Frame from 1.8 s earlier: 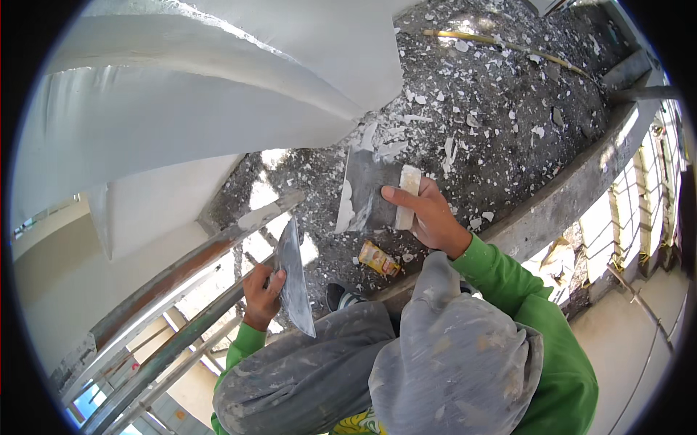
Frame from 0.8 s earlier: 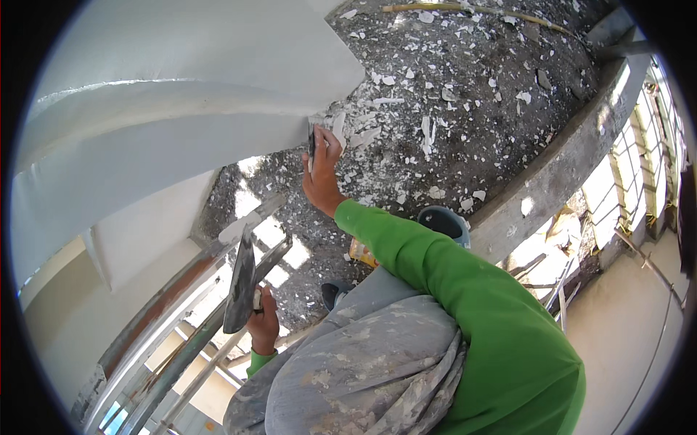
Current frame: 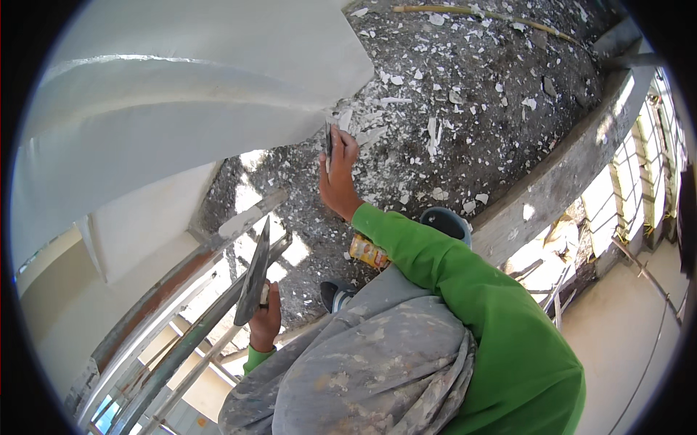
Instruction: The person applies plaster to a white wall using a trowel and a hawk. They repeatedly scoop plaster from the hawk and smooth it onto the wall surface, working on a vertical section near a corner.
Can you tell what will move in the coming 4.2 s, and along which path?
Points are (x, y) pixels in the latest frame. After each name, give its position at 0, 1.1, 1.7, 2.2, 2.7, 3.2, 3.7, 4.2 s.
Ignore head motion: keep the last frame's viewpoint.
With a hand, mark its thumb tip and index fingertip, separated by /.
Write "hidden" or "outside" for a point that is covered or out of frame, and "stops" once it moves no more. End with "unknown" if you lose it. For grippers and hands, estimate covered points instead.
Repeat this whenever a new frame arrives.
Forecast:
rectangular metal scraper with pale grip: (328, 144) (362, 160) (351, 126) (344, 123) (342, 119) (345, 112) (341, 109) (330, 109)
wide putty knife with black handle: (255, 277) (282, 265) (278, 264) (275, 264) stops
left hand: (275, 289)/(273, 287) (280, 306)/(287, 278) (280, 300)/(286, 274) (279, 299)/(283, 276) (279, 299)/(283, 276) (281, 299)/(283, 275) (279, 302)/(281, 282) (282, 302)/(285, 282)
right hand: (324, 156)/(334, 129) (371, 165)/(373, 158) (356, 119)/(364, 120) (347, 115)/(357, 115) (342, 117)/(353, 117) (353, 112)/(363, 109) (350, 121)/(357, 116) (341, 118)/(345, 112)

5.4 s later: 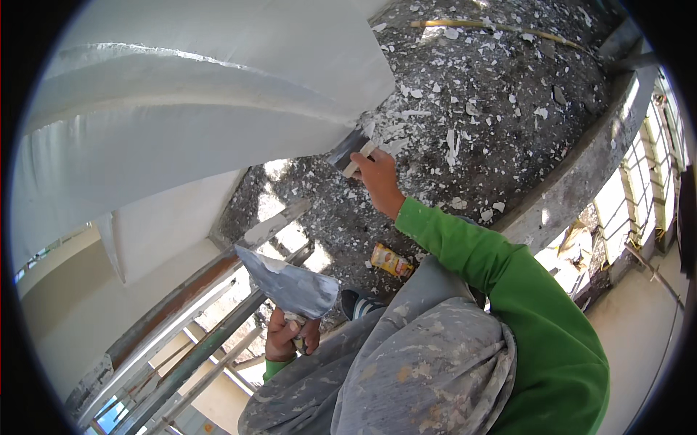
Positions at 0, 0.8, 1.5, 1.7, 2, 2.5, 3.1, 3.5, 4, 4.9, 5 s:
rectangular metal scraper with pale grip: (352, 152) (357, 160) (339, 149) (318, 152) (318, 233) (362, 167) (338, 148) (308, 230) (360, 169) (321, 177) (318, 213)
wide putty knife with black handle: (291, 288) (297, 287) (296, 288) (281, 294) (294, 285) (304, 281) (303, 288) (300, 295) stops
right hand: (353, 156)/(353, 158) (359, 169)/(360, 170) (335, 154)/(339, 145) (314, 160)/(323, 142) (337, 254)/(312, 222) (375, 166)/(375, 165) (340, 148)/(343, 146) (331, 248)/(313, 214) (370, 169)/(369, 170) (337, 202)/(331, 180) (339, 245)/(327, 212)

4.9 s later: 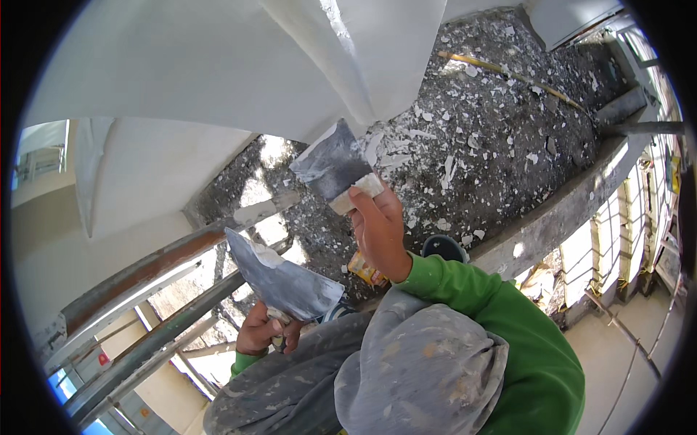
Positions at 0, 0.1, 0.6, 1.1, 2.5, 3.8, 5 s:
rectangular metal scraper with pale grip: (337, 169) (329, 202) (364, 214) (396, 203) (353, 200) (370, 221) (333, 214)
wide putty knife with black handle: (283, 285) (286, 282) (275, 238) (326, 262) (337, 270) (354, 249) (84, 116)
left hand: (276, 321)/(295, 296) (277, 319)/(296, 295) (294, 284)/(290, 263) (320, 298)/(311, 278) (322, 303)/(326, 302) (354, 270)/(340, 243) (100, 102)/(107, 110)
right hand: (348, 196)/(345, 174) (344, 238)/(338, 203) (382, 240)/(361, 224) (394, 206)/(394, 195) (344, 212)/(351, 222) (389, 238)/(367, 223) (315, 239)/(306, 210)

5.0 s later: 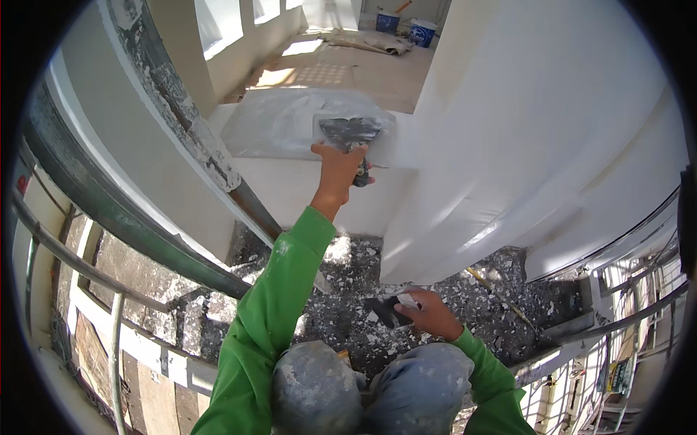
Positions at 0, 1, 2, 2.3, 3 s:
rectangular metal scraper with pale grip: (391, 309) (352, 137) (372, 127) hidden hidden
left hand: (366, 148)/(342, 143) (318, 342)/(332, 314) (326, 350)/(333, 337) (335, 356)/(341, 342) outside
right hand: (398, 310)/(397, 296) (325, 192)/(331, 158) (457, 394)/(482, 371) (476, 411)/(495, 381) outside

